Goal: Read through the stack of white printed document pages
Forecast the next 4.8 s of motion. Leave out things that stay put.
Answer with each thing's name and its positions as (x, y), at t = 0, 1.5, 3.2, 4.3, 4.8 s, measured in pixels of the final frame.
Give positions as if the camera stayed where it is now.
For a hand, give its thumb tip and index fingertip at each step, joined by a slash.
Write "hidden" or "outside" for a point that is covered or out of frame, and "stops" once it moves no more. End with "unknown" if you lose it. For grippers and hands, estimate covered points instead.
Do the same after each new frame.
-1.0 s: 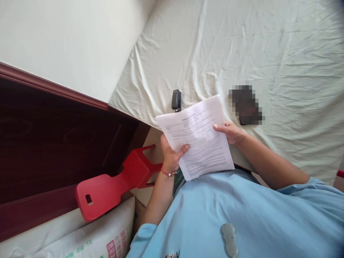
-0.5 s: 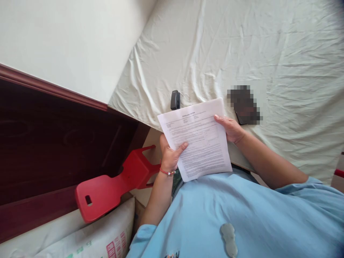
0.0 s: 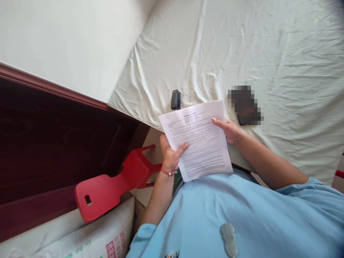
stack of white printed pages: (198, 142) (201, 143) (198, 134) (194, 141) (193, 139)
left hand: (189, 144)/(181, 133) (181, 139)/(184, 138) (179, 126)/(178, 129) (172, 140)/(177, 139) (170, 139)/(174, 138)
right hand: (212, 118)/(204, 121) (211, 115)/(212, 122) (186, 109)/(173, 105) (213, 123)/(215, 113) (210, 121)/(213, 127)

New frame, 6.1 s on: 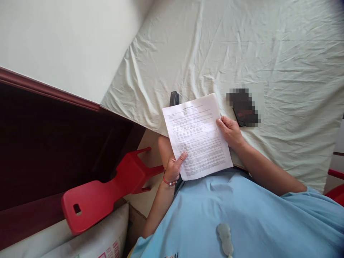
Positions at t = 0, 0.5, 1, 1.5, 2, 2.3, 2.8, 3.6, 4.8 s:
left hand: (186, 153)/(187, 146) (188, 151)/(187, 143) (183, 149)/(190, 152) stops

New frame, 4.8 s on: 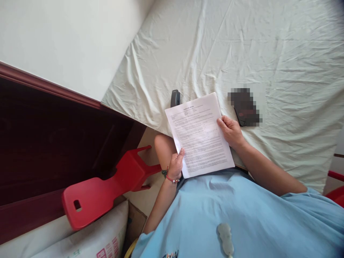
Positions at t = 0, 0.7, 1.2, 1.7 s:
left hand: (185, 148)/(192, 152) (182, 148)/(185, 144) (181, 149)/(179, 149) (182, 149)/(178, 151)

